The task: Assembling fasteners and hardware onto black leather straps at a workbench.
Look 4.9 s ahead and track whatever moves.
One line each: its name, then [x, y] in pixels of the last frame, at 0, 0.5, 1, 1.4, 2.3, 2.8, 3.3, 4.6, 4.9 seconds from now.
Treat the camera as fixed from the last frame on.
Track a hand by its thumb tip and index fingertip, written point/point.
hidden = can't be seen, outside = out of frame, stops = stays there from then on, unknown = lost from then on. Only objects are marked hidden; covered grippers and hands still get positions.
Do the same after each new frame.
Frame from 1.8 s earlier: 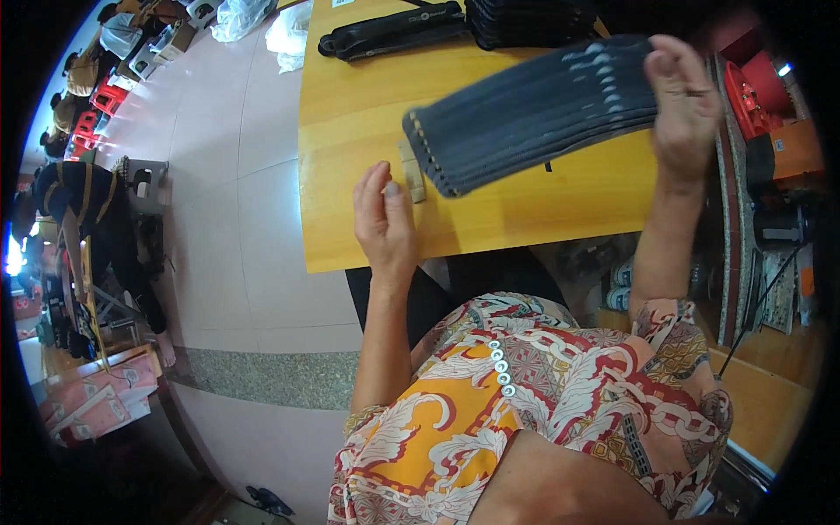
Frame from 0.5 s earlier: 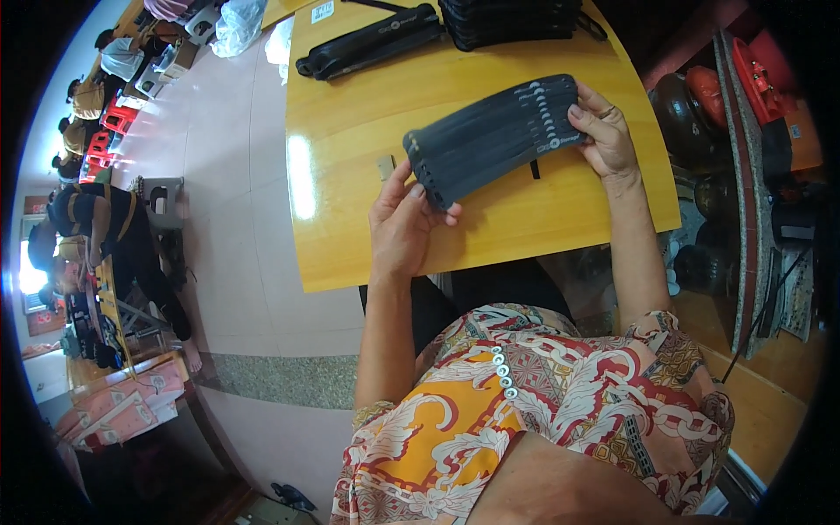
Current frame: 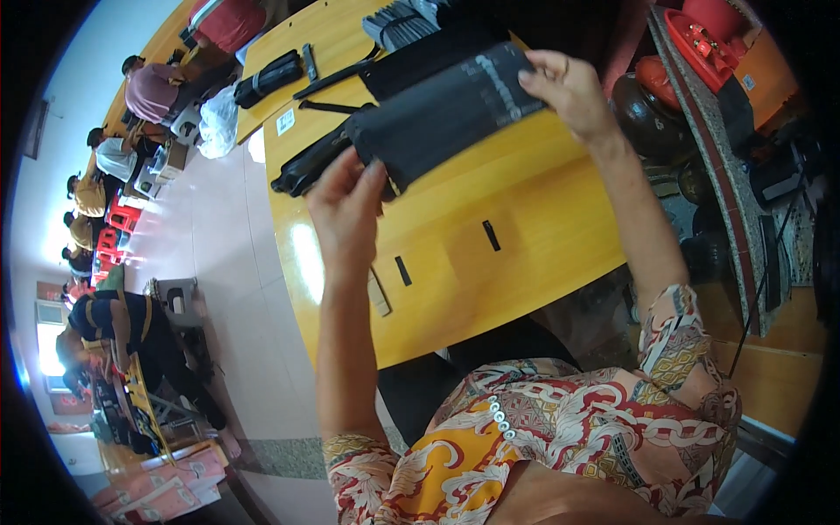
fanned stack of black straps: [444, 113] [429, 53] [427, 62] [427, 68] [432, 69] [429, 57] stops
left hand: [379, 164]/[375, 145] [370, 74]/[365, 70] [373, 82]/[373, 78] [373, 93]/[365, 85] [371, 89]/[363, 78] [296, 432]/[324, 409] unknown
right hand: [522, 77]/[513, 60] [484, 22]/[483, 24] [478, 29]/[475, 30] [476, 40]/[472, 21] [484, 39]/[483, 29] [510, 116]/[504, 113] [438, 156]/[437, 155] [282, 194]/[290, 164] [270, 184]/[289, 169]

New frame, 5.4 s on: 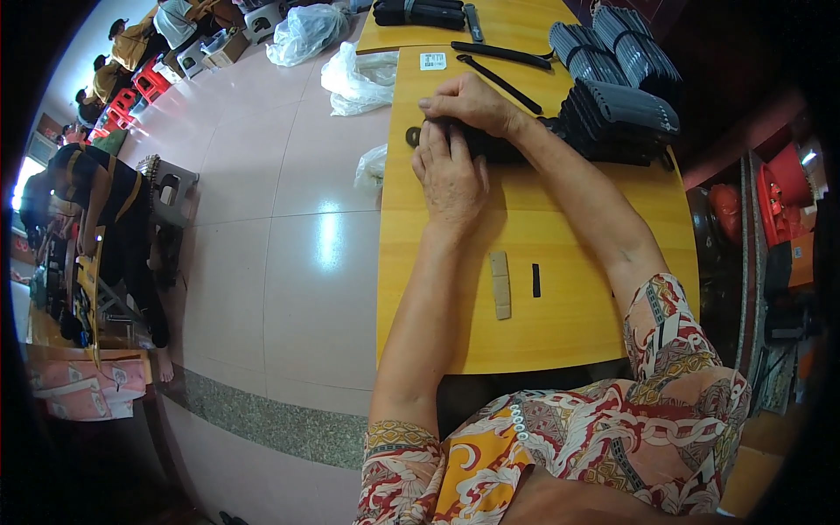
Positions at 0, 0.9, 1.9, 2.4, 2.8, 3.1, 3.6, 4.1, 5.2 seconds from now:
small bundle of black straps: [491, 129] hidden [593, 337] [531, 332] [514, 331] [507, 329] [507, 333] [505, 325] [506, 325]
tan cardboard strip: [500, 285] [500, 285] [500, 285] [500, 285] [511, 209] [521, 197] [532, 228] stops
left hand: [477, 160]/[451, 123] [453, 145]/[434, 122] [539, 336]/[557, 310] [465, 342]/[480, 338] [451, 367]/[470, 347] [466, 366]/[495, 344] [484, 368]/[508, 343] [478, 347]/[498, 354] [483, 346]/[500, 348]
right hand: [420, 106]/[430, 118] [607, 156]/[613, 156] [554, 355]/[570, 338] [566, 309]/[573, 274] [517, 220]/[510, 205] [528, 210]/[524, 199] [536, 373]/[525, 360] [520, 383]/[517, 379] [520, 384]/[518, 382]

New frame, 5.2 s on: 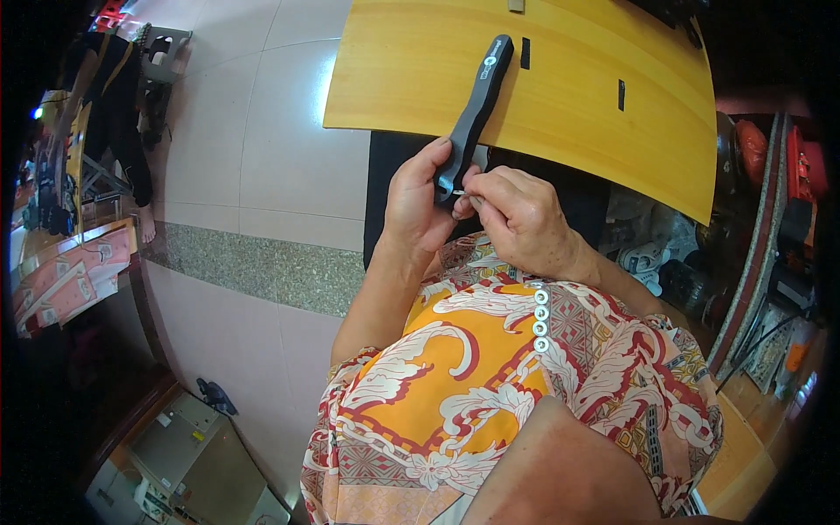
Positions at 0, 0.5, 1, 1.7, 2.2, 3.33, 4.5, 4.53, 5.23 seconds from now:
small bundle of black straps: [472, 118] [474, 116] [464, 108] [464, 107] [469, 113] [471, 109] [450, 101] stops
left hand: [438, 141]/[462, 148] [440, 141]/[464, 148] [454, 140]/[469, 127] [460, 147]/[461, 128] [462, 143]/[476, 136] [450, 139]/[470, 135] [448, 111]/[453, 110] [446, 111]/[451, 106] [477, 188]/[461, 148]
right hand: [482, 201]/[477, 194] [482, 200]/[473, 189] [482, 203]/[482, 200] [482, 208]/[482, 203] [475, 197]/[472, 191] [480, 203]/[485, 201] [488, 189]/[490, 180] [486, 188]/[488, 179] [459, 141]/[452, 152]

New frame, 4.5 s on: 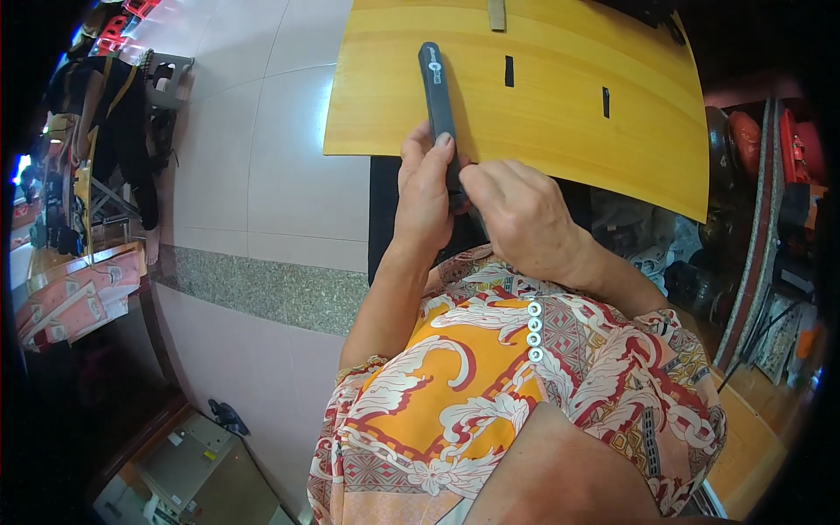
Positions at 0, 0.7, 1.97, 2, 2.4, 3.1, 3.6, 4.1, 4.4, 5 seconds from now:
small bundle of black straps: [442, 123] [438, 121] [426, 116] [430, 117] [424, 116] [431, 124] [432, 121] [526, 163] [486, 144] [417, 114]
single black strap with logo: hidden hidden hidden hidden hidden [411, 110] [424, 139] [596, 51] [687, 25] [612, 27]
left hand: [439, 133]/[445, 127] [472, 204]/[454, 167] [422, 190]/[395, 158] [422, 192]/[397, 159] [424, 181]/[415, 160] [422, 185]/[422, 161] [414, 165]/[428, 141] [491, 197]/[510, 181] [440, 196]/[461, 181] [392, 146]/[413, 138]
right hand: [480, 204]/[481, 195] [452, 160]/[447, 171] [431, 175]/[424, 168] [434, 180]/[424, 174] [433, 192]/[415, 172] [442, 100]/[433, 90] [449, 160]/[428, 134] [606, 8]/[604, 14] [708, 9]/[707, 12] [594, 26]/[589, 18]

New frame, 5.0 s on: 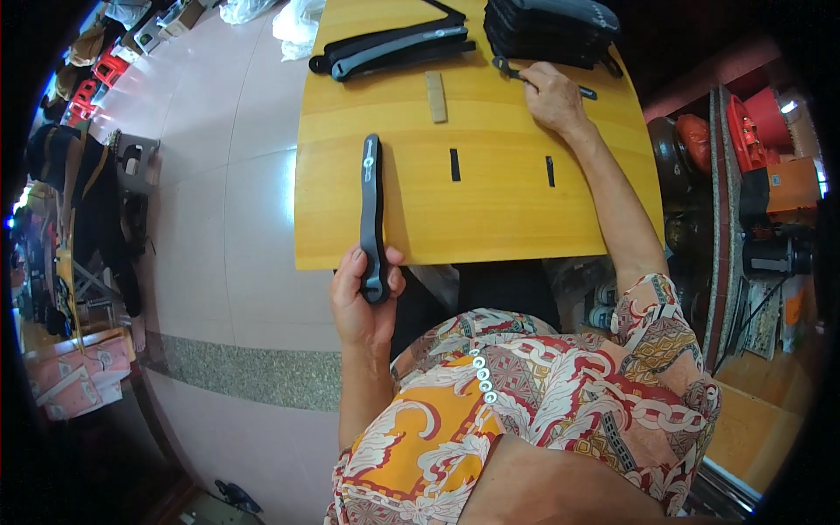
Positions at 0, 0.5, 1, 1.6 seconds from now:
small bundle of black straps: [373, 218] [390, 217] [400, 222] [401, 225]
single black strap with logo: [545, 83] [532, 97] stops
left hand: [355, 253]/[373, 241] [371, 247]/[388, 242] [383, 249]/[397, 252] [383, 251]/[399, 256]
right hand: [529, 82]/[523, 74] [458, 232]/[450, 219] [427, 288]/[419, 283] [427, 291]/[417, 286]

